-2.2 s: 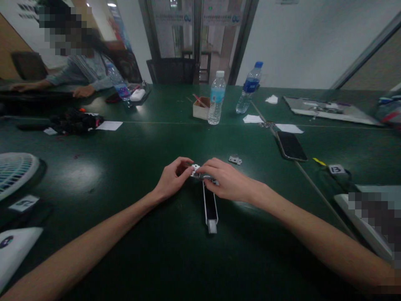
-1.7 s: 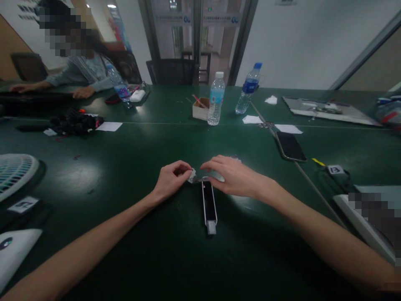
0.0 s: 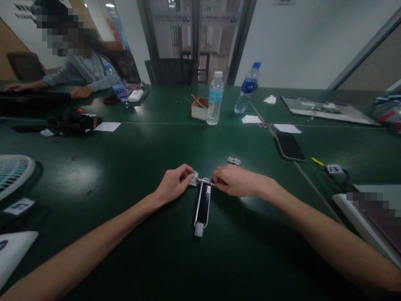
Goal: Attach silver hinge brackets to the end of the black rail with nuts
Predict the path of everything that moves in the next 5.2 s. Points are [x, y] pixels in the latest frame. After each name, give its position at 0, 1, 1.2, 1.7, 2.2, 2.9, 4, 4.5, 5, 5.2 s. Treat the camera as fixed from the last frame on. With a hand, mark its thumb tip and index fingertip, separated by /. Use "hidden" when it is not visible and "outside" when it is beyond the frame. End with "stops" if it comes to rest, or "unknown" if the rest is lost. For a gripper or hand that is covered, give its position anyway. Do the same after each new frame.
silver hinge bracket: [234, 161] [234, 161] [234, 161] [234, 161] [234, 161] [234, 161] [233, 160] [221, 183] stops
left hand: [194, 176]/[195, 175] [196, 182]/[199, 177] [195, 182]/[199, 177] [196, 185]/[195, 182] [195, 187]/[193, 188] [195, 184]/[195, 182] stops
right hand: [217, 185]/[219, 188] [218, 179]/[221, 182] [218, 179]/[220, 183] [217, 180]/[219, 182] [216, 180]/[218, 182] [216, 180]/[219, 183] [237, 157]/[236, 158] [223, 180]/[220, 183] [218, 179]/[214, 180] [216, 182]/[210, 178]

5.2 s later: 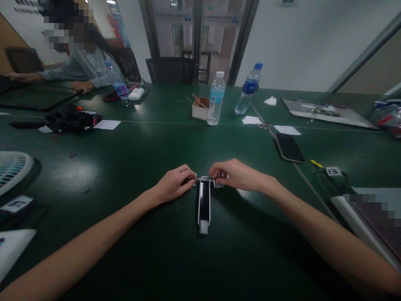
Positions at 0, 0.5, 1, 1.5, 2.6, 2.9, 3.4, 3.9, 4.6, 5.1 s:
small silver nut: hidden [229, 172] [218, 177] [215, 179] [214, 179] [215, 178] [213, 181] hidden hidden hidden
small silver nut: [219, 169] [219, 169] hidden hidden hidden hidden [219, 169] [215, 180] stops
right hand: [216, 182]/[210, 179] [232, 170]/[230, 169] [222, 181]/[223, 182] [218, 184]/[218, 184] [215, 186]/[218, 186] [218, 181]/[216, 178] [221, 171]/[218, 170] [218, 185]/[217, 184] stops

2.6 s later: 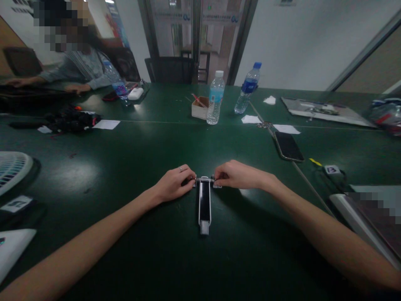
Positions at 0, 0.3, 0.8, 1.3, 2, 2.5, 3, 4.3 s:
small silver nut: hidden hidden [218, 168] [215, 178] stops
right hand: [215, 184]/[217, 185] [218, 180]/[216, 177] [220, 170]/[217, 169] [218, 184]/[217, 183] stops

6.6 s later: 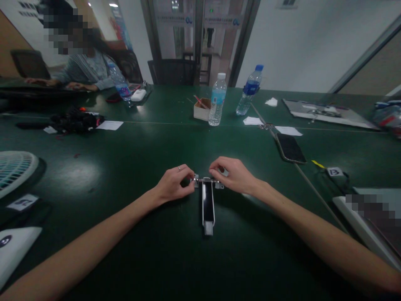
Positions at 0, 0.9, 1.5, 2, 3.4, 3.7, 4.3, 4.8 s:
black rail with white edges: [208, 206] [208, 206] [207, 206] [207, 206] [208, 206] [205, 204] [206, 202] [203, 187]
silver hinge bracket: [219, 184] [219, 183] [219, 183] [219, 183] [219, 182] [217, 182] [218, 178] [214, 175]
right hand: [211, 172]/[211, 174] [219, 184]/[218, 182] [218, 183]/[217, 182] [218, 184]/[217, 182] [218, 183]/[217, 182] [218, 183]/[217, 182] [215, 180]/[213, 176] [206, 191]/[201, 179]

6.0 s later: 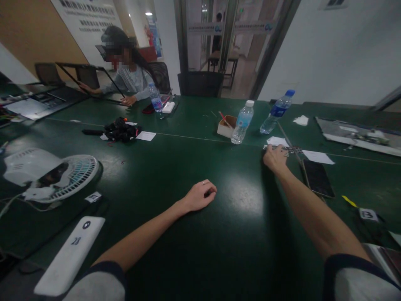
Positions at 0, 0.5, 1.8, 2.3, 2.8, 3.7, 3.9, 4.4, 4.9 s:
black rail with white edges: [269, 152] [270, 152] hidden [274, 162] stops
silver hinge bracket: [266, 147] [267, 148] [268, 153] [267, 156] [265, 156] [263, 155] [263, 154] [263, 155] [254, 157]
silver hinge bracket: [284, 151] [285, 152] [293, 154] hidden hidden hidden hidden hidden hidden

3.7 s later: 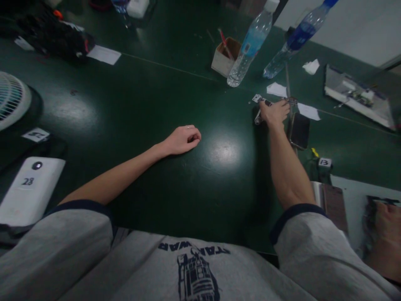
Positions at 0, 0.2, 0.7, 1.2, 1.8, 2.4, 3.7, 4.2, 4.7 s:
black rail with white edges: [261, 114] [260, 113] [261, 114] [261, 111] [260, 111] [260, 110] [267, 111] [274, 112] [276, 111]
silver hinge bracket: [257, 99] [257, 99] [256, 98] [247, 98] stops
right hand: [260, 102]/[279, 99] [260, 102]/[280, 101] [258, 105]/[276, 103] [258, 115]/[265, 111] [256, 113]/[262, 112] [256, 113]/[263, 111] [271, 108]/[269, 111] [270, 116]/[276, 108] [272, 117]/[278, 106]

